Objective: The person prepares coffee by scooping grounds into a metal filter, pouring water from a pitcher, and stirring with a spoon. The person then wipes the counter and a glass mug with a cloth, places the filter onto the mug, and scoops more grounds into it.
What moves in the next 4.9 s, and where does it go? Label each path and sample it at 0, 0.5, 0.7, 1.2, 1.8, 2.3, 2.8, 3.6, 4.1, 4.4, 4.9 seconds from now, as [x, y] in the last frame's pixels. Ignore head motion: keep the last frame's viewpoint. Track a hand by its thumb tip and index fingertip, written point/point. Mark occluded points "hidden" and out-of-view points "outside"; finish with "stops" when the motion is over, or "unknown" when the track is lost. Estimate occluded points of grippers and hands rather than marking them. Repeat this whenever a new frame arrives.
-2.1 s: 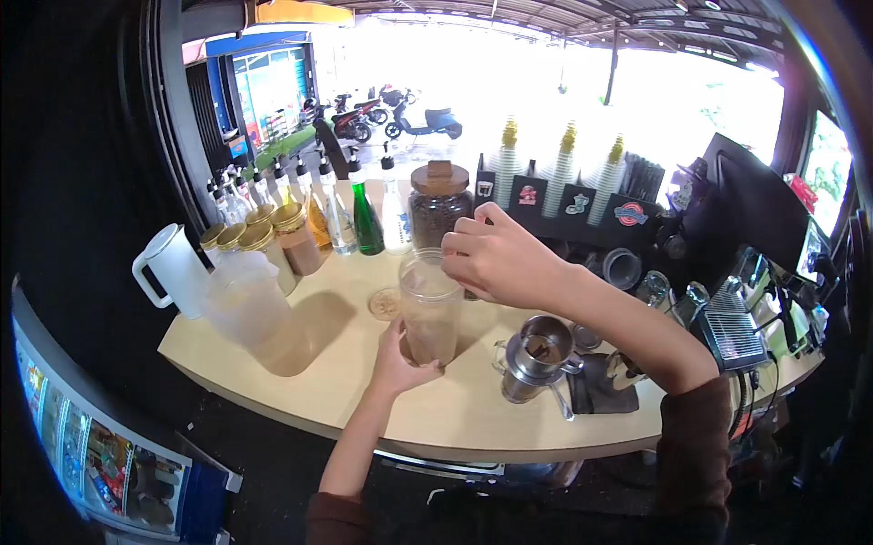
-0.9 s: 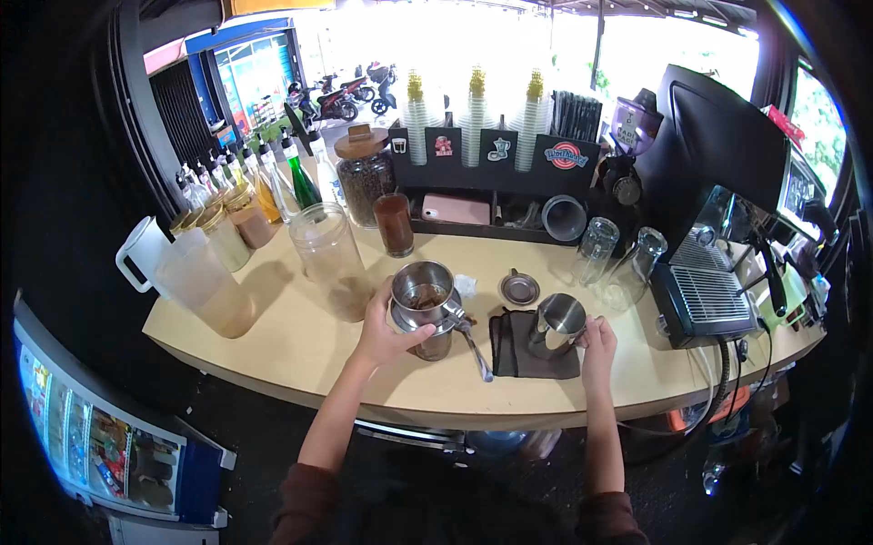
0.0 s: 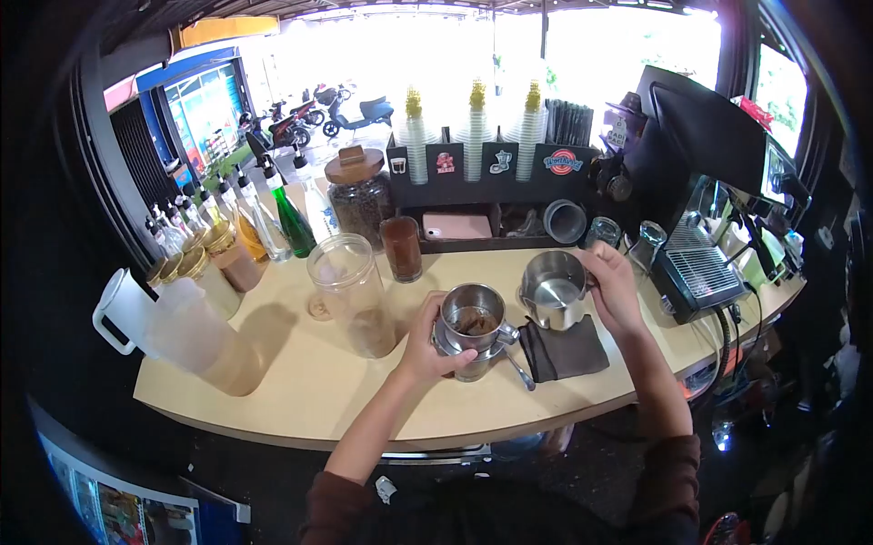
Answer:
steel coffee drip filter: [472, 320] [473, 320] [471, 319] [473, 318] [473, 317] [473, 318] [473, 318] [473, 318] [473, 319] [473, 316] [474, 299]
small steel pitcher: [555, 289] [517, 268] [513, 262] [505, 260] [497, 258] [506, 251] [505, 244] [509, 239] [588, 314] [603, 326] [613, 330]
left hand: [477, 353]/[459, 302] [475, 352]/[458, 304] [476, 351]/[458, 304] [474, 352]/[457, 303] [475, 352]/[457, 303] [474, 351]/[457, 303] [474, 353]/[458, 304] [473, 352]/[459, 304] [475, 354]/[457, 299] [491, 348]/[460, 292] [490, 331]/[457, 273]
right hand: [584, 248]/[599, 266] [536, 228]/[563, 241] [531, 226]/[560, 239] [521, 224]/[554, 235] [513, 224]/[547, 233] [524, 219]/[554, 229] [521, 213]/[549, 224] [525, 207]/[554, 221] [602, 285]/[614, 299] [620, 301]/[627, 317] [633, 305]/[628, 311]

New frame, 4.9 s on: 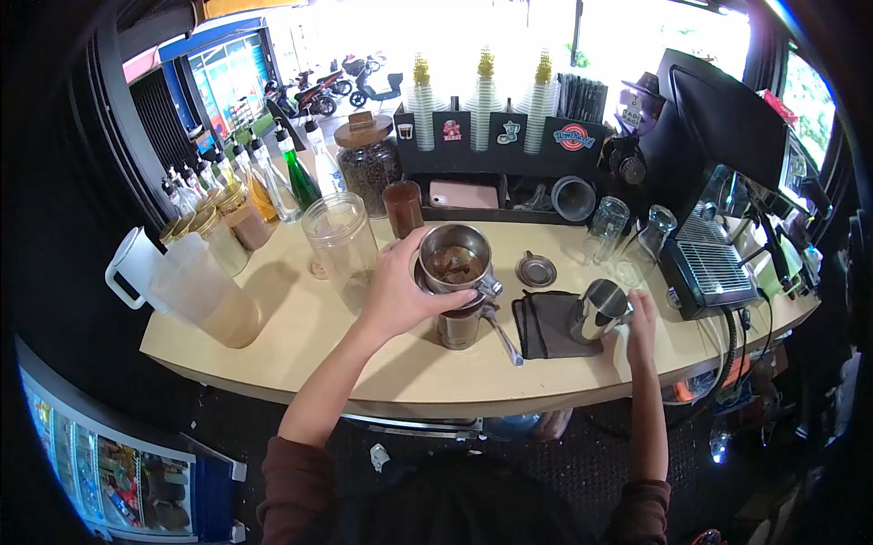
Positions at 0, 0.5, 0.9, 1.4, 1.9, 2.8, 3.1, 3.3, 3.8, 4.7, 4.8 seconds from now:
metal spoon: [505, 339] [500, 331] [505, 310] [481, 270] [466, 258] [472, 264] [471, 267] [469, 265] [470, 267] [461, 265] [459, 268]
left hand: [471, 295]/[444, 234] [461, 292]/[443, 225] [463, 289]/[447, 231] [473, 299]/[459, 229] [457, 291]/[440, 219] [446, 301]/[460, 230] [447, 300]/[462, 229] [450, 302]/[463, 230] stops
right hand: [634, 291]/[629, 297] [505, 350]/[514, 343] [528, 329]/[529, 324] [517, 280]/[510, 256] [515, 283]/[495, 269] [516, 283]/[501, 269] [506, 283]/[505, 272] [504, 283]/[503, 273] [502, 284]/[499, 275] [496, 284]/[490, 276] [489, 290]/[483, 280]

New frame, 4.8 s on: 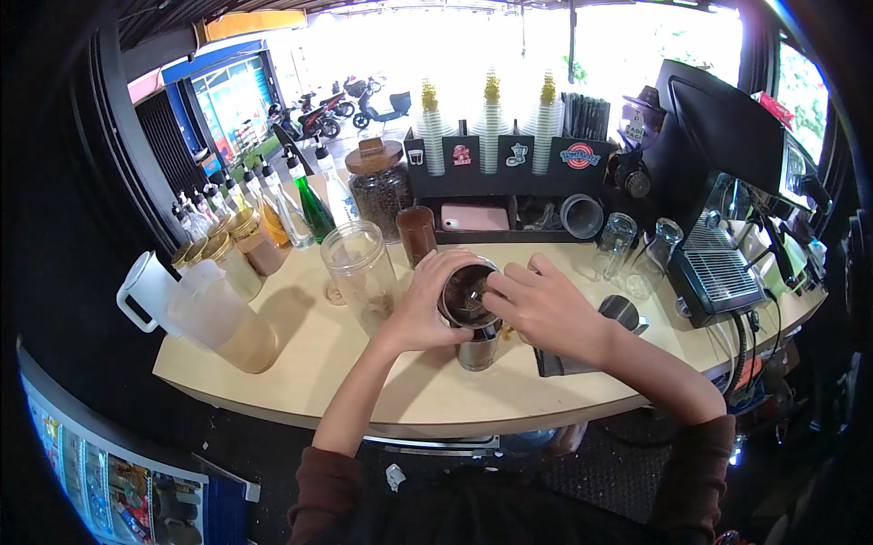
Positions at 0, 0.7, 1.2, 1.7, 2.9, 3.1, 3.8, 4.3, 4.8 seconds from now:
left hand: [470, 332]/[480, 261] [479, 333]/[477, 264] [495, 310]/[458, 256] [501, 322]/[466, 258] [467, 328]/[472, 257] [470, 325]/[462, 254] [470, 324]/[469, 252] [468, 330]/[471, 259] [477, 321]/[452, 257]

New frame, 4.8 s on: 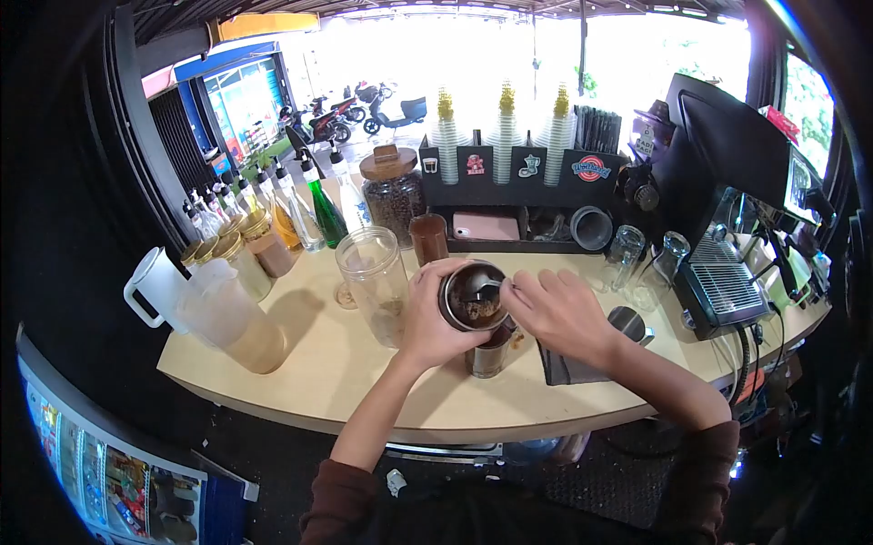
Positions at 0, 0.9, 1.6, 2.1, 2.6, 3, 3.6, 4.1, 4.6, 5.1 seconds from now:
steel coffee drip filter: [475, 296] [477, 294] [479, 303] [484, 313] stops
small steel pitcher: [628, 324] [628, 324] [628, 324] [628, 324] [628, 324] [622, 335] [575, 282] [516, 253] stops
metal spoon: [495, 287] [532, 316] [582, 335] [538, 329] [600, 326] [653, 293] [497, 219] [400, 226] [409, 224] [419, 228]
left hand: [489, 328]/[467, 265] [498, 327]/[469, 267] [507, 330]/[475, 277] [503, 328]/[470, 271] [508, 300]/[507, 295] [471, 293]/[469, 289] [434, 290]/[432, 285] [439, 299]/[439, 291] stops
right hand: [521, 312]/[517, 301] [524, 334]/[517, 316] [564, 323]/[543, 303] [541, 319]/[525, 303] [597, 308]/[597, 284] [646, 326]/[642, 338] [605, 261]/[616, 271] [546, 230]/[571, 234] [533, 226]/[560, 230] [532, 232]/[558, 233]

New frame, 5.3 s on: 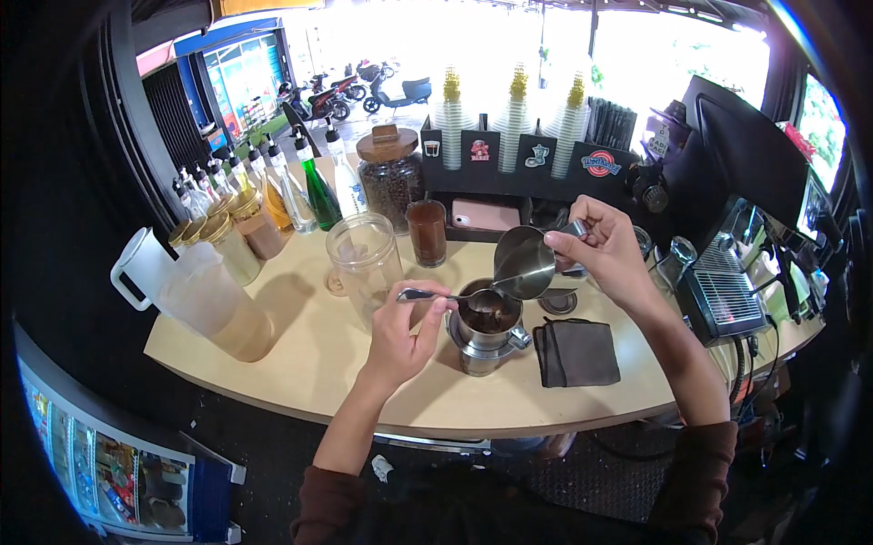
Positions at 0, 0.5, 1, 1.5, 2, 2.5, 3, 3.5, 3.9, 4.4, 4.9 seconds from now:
steel coffee drip filter: [488, 316] [488, 316] [488, 316] [488, 316] [488, 316] [487, 311] [491, 306] [480, 298] [480, 296] [477, 296] [486, 305]
small steel pitcher: [527, 262] [542, 262] [534, 252] [516, 254] [543, 260] [545, 263] [533, 255] [534, 251] [539, 248] [539, 245] [522, 247]
metal spoon: [452, 297] [445, 293] [392, 311] [435, 334] [452, 368] stops
left hand: [442, 301]/[441, 292] [434, 297]/[434, 287] [383, 314]/[381, 306] [428, 352]/[432, 340] [431, 346]/[432, 334] [504, 347]/[482, 284] [505, 340]/[487, 277] [489, 331]/[473, 272] [487, 329]/[473, 269] [485, 327]/[468, 267] [501, 338]/[476, 276]
right hand: [547, 236]/[574, 237] [563, 238]/[588, 238] [554, 229]/[585, 233] [537, 230]/[567, 234] [561, 238]/[594, 243] [567, 238]/[594, 244] [550, 231]/[582, 236] [551, 227]/[583, 235] [556, 224]/[589, 230] [556, 220]/[590, 227] [539, 220]/[579, 227]

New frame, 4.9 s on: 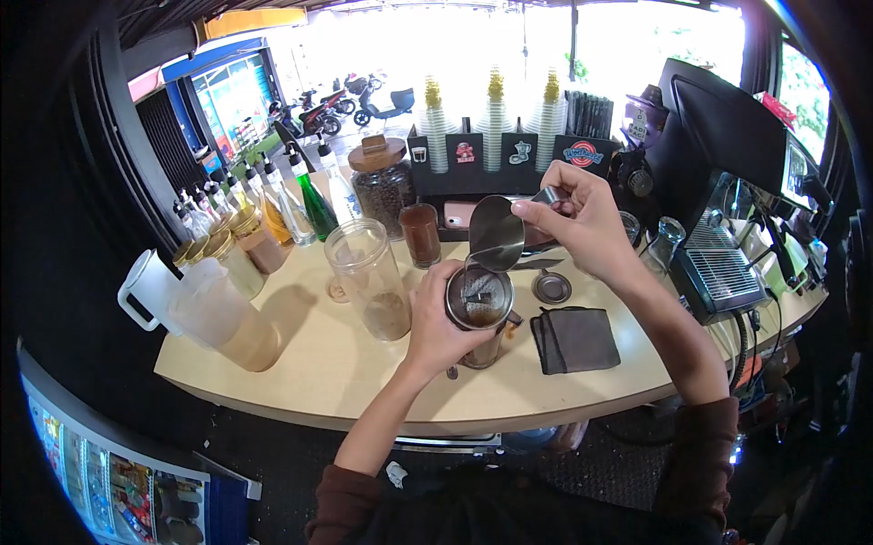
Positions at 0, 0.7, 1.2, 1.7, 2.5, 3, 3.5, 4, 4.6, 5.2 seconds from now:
steel coffee drip filter: [479, 296] [462, 285] [462, 275] [471, 273] [479, 286] [491, 246] [569, 238] [558, 276] stops
small steel pitcher: [501, 233] [521, 244] [532, 225] [589, 303] [605, 329] stops
left hand: [494, 325]/[465, 267] [479, 318]/[454, 260] [482, 305]/[454, 250] [486, 308]/[463, 241] [484, 323]/[474, 255] [513, 284]/[483, 214] [577, 256]/[561, 214] [559, 290]/[549, 251] [509, 273]/[495, 220] [448, 297]/[452, 310]
right hand: [514, 207]/[552, 209] [535, 220]/[572, 221] [556, 192]/[581, 205] [617, 270]/[626, 285] [638, 308]/[631, 316] [639, 309]/[635, 316] [643, 312]/[637, 318] [645, 312]/[637, 318] [684, 315]/[686, 317] [516, 327]/[522, 320]

